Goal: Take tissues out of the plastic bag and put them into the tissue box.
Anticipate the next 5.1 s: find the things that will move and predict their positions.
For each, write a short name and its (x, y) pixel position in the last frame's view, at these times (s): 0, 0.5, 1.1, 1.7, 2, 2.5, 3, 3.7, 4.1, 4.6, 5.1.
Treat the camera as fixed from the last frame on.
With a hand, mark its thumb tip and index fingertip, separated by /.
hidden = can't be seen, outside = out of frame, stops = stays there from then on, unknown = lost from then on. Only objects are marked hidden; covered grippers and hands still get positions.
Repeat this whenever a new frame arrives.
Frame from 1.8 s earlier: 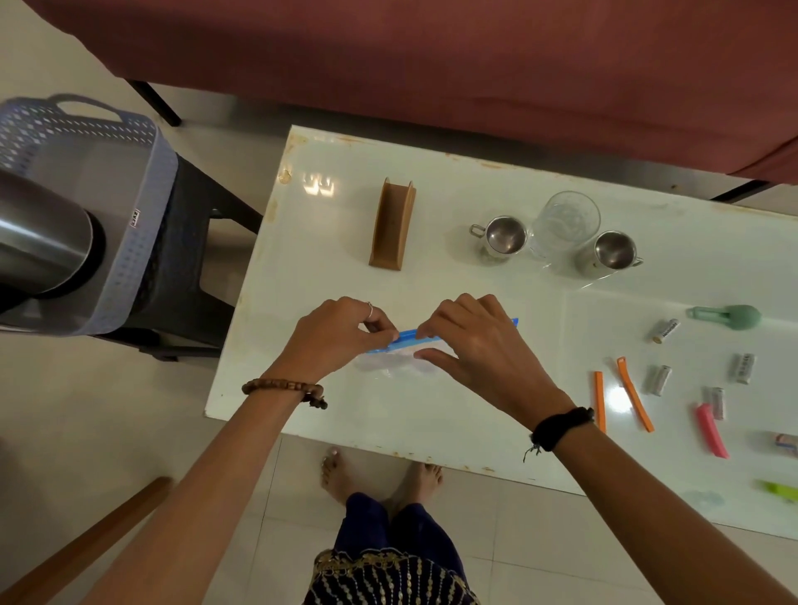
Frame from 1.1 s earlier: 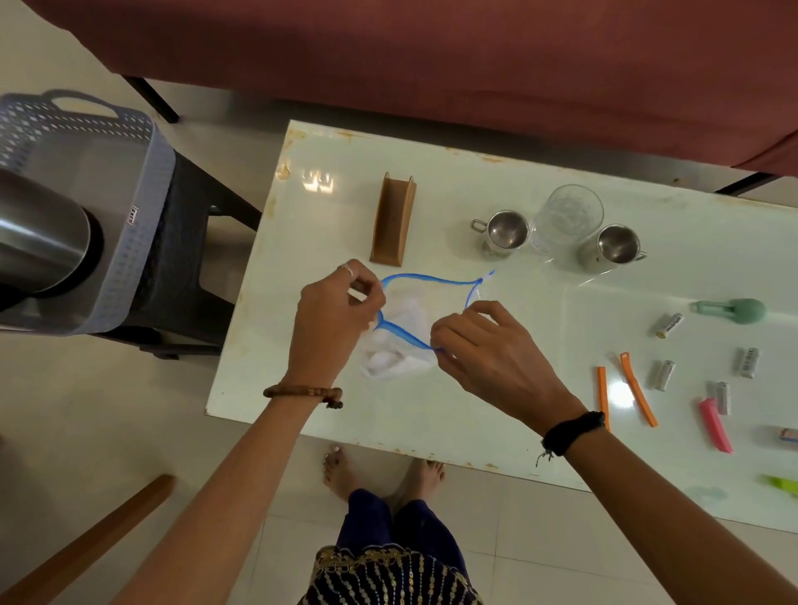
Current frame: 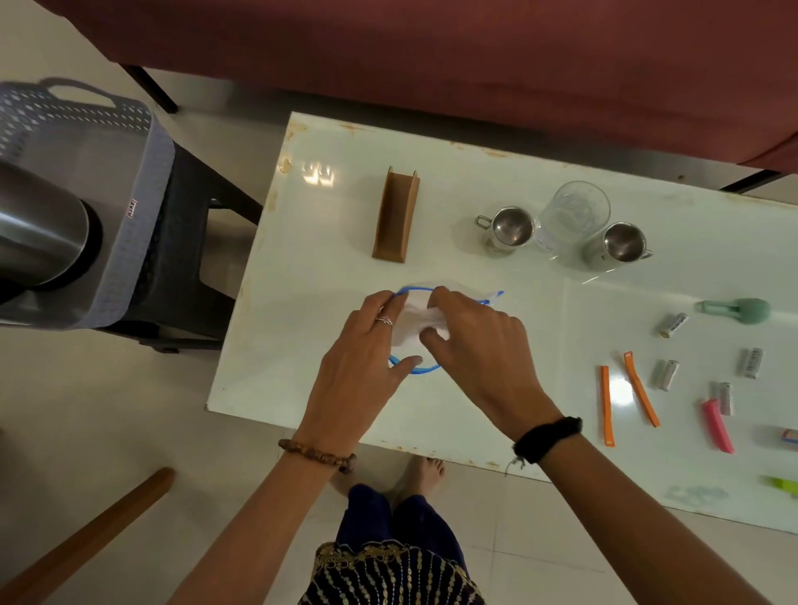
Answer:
clear plastic bag with blue zipper: (418, 343) (317, 300) (348, 310) stops
white tissue: (418, 327) (418, 237) (464, 275) (456, 285) (444, 281) (452, 275) (467, 265) (432, 261) (429, 285) (413, 277) (363, 277)
left hand: (419, 359)/(394, 298) (338, 359)/(303, 299) (447, 363)/(402, 287) (439, 281)/(471, 254) (424, 266)/(465, 256) (447, 261)/(463, 240) (427, 290)/(424, 231) (305, 241)/(378, 229) (411, 296)/(410, 252) (379, 278)/(392, 256) (341, 248)/(363, 246)
right hand: (430, 327)/(434, 317) (452, 235)/(449, 218) (468, 268)/(476, 265) (457, 259)/(456, 259) (434, 358)/(441, 263) (474, 287)/(449, 271) (534, 300)/(530, 289) (489, 264)/(483, 236) (497, 270)/(474, 251) (446, 242)/(442, 227) (407, 297)/(377, 264)

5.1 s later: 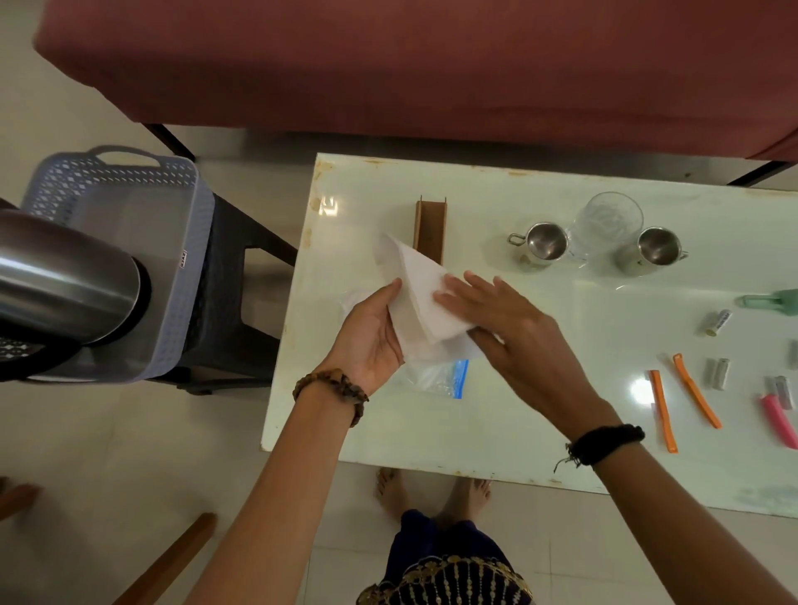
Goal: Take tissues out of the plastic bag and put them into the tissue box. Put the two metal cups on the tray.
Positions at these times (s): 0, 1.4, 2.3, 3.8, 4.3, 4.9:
white tissue: (426, 306) (412, 297) (442, 228) (474, 227) stops
left hand: (401, 279)/(423, 276) (399, 280)/(418, 277) (463, 277)/(434, 230) (461, 237)/(460, 209) (445, 294)/(455, 264) (541, 280)/(537, 265)
right hand: (472, 322)/(440, 292) (423, 351)/(414, 320) (455, 222)/(454, 231) (493, 243)/(489, 249) (488, 286)/(487, 285) (595, 288)/(593, 289)

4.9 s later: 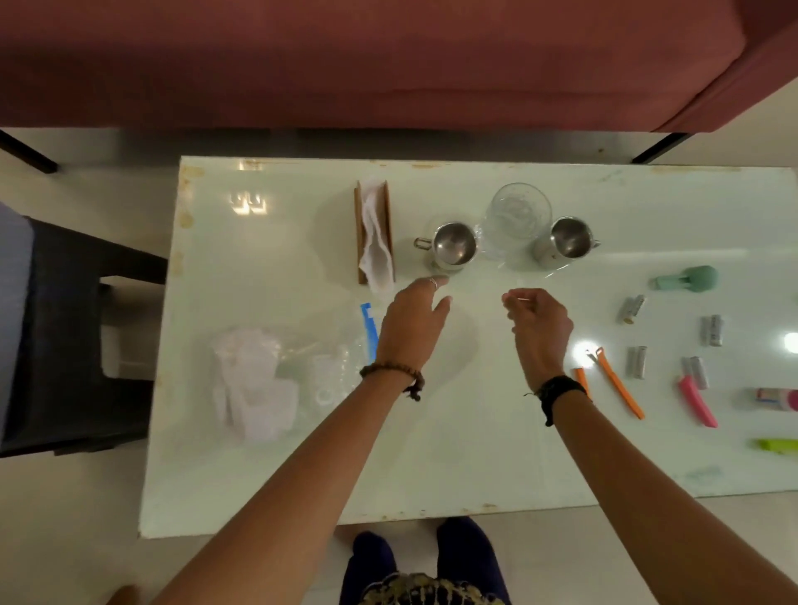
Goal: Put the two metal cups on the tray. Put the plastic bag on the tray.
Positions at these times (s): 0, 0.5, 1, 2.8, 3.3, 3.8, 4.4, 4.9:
clear plastic bag with blue zipper: (293, 378) (293, 378) (293, 378) (293, 378) (293, 378) (293, 378) (293, 378) (308, 382)
small metal cup: (453, 246) (450, 245) (443, 305) hidden hidden outside stops
small metal cup: (567, 241) (566, 240) (554, 310) outside outside stops
left hand: (447, 293)/(443, 275) (435, 241)/(427, 251) (424, 299)/(421, 316) unknown
right hand: (508, 294)/(506, 295) (578, 243)/(578, 241) (575, 308)/(590, 326) outside outside outside (363, 349)/(362, 347) (358, 352)/(355, 354)

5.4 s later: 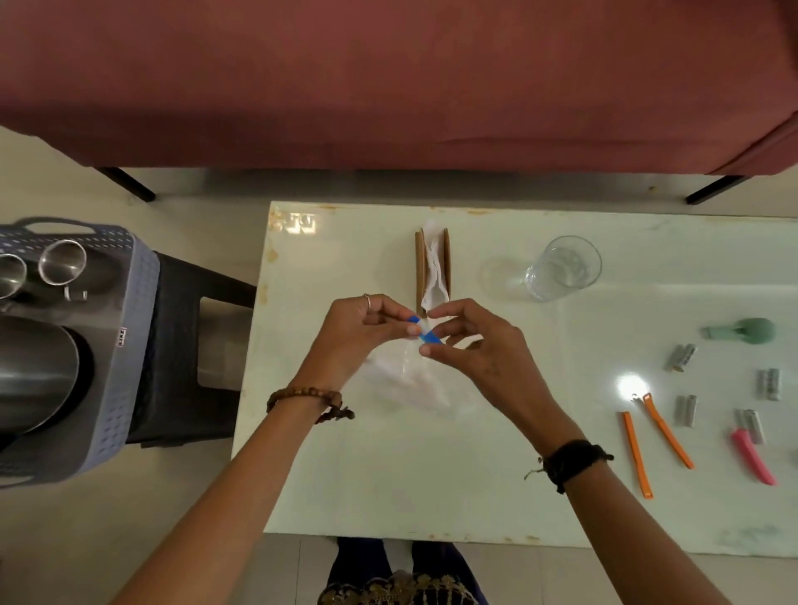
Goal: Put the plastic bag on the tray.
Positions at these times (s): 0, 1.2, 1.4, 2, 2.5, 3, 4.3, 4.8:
clear plastic bag with blue zipper: (418, 372) (354, 343) (334, 325) (2, 222) outside outside (7, 281) outside
left hand: (418, 330)/(417, 321) (269, 237)/(277, 237) (234, 229)/(237, 231) outside outside outside outside outside
right hand: (418, 349)/(429, 320) (425, 343)/(424, 310) (338, 384)/(344, 330) (60, 312)/(92, 233) (12, 272)/(45, 276) (38, 272)/(47, 266) unknown

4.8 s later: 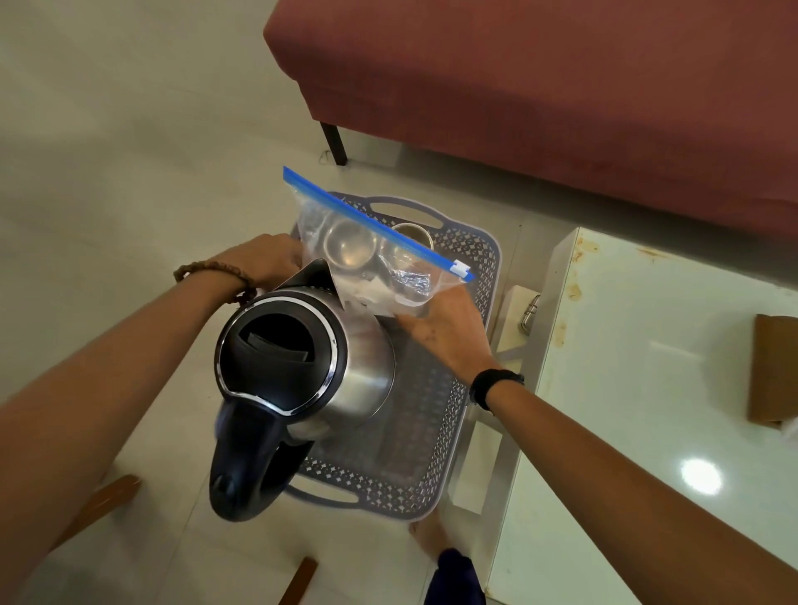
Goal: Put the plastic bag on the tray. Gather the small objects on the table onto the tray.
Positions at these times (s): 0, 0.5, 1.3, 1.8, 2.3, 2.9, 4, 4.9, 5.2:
clear plastic bag with blue zipper: (372, 262) (366, 262) (408, 280) stops
straight orange clip: outside outside outside outside outside (771, 550) (497, 455) stops
curved orange clip: outside outside outside outside outside outside (480, 436) stops
left hand: (302, 268)/(301, 273) (294, 260)/(292, 265) outside outside outside (735, 569)/(751, 585) (693, 504)/(688, 501) outside outside

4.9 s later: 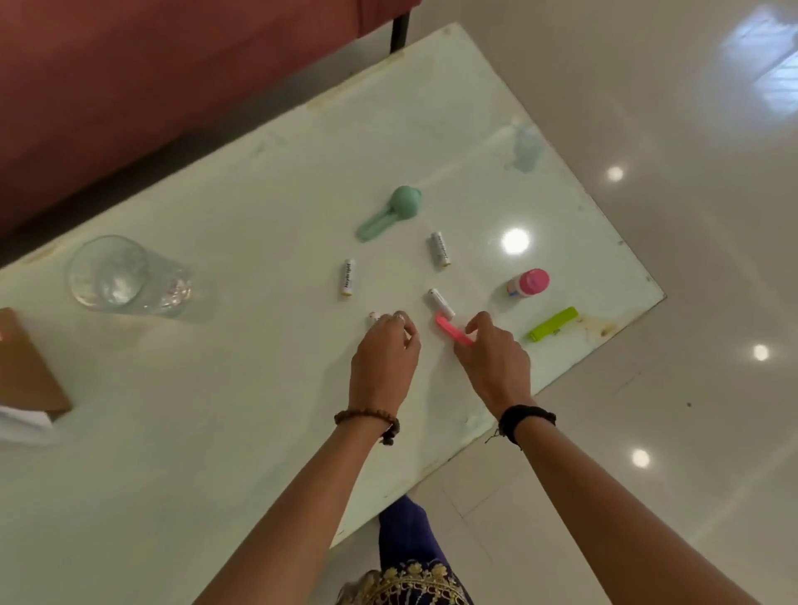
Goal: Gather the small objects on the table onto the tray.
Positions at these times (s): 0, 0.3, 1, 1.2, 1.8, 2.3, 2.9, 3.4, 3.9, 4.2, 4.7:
pink clip: (455, 332) (471, 327) (371, 387) (340, 406) outside outside stops
lime green clip: (552, 324) (553, 321) (479, 344) (276, 418) outside outside hidden hidden hidden hidden hidden
mint green scoop: (393, 211) (393, 211) (393, 211) (393, 211) (393, 211) (393, 211) (393, 211) (398, 205) (389, 210) (396, 219) (351, 254)
small bottle with pink cap: (529, 283) (529, 283) (529, 283) (529, 283) (529, 283) (529, 283) (529, 283) (530, 285) (519, 308) (513, 304) (455, 340)
left hand: (408, 325)/(407, 333) (552, 322)/(543, 310) (485, 359)/(471, 343) (262, 444)/(243, 451) outside outside (342, 392)/(344, 392) (402, 226)/(384, 192) (376, 231)/(372, 204) (366, 214)/(370, 212) (330, 274)/(326, 266)
right hand: (466, 336)/(471, 332) (495, 366)/(503, 378) (457, 381)/(462, 394) (315, 438)/(325, 434) outside outside (392, 376)/(393, 377) (504, 277)/(537, 267) (492, 298)/(511, 290) (488, 298)/(506, 290) (423, 346)/(442, 324)

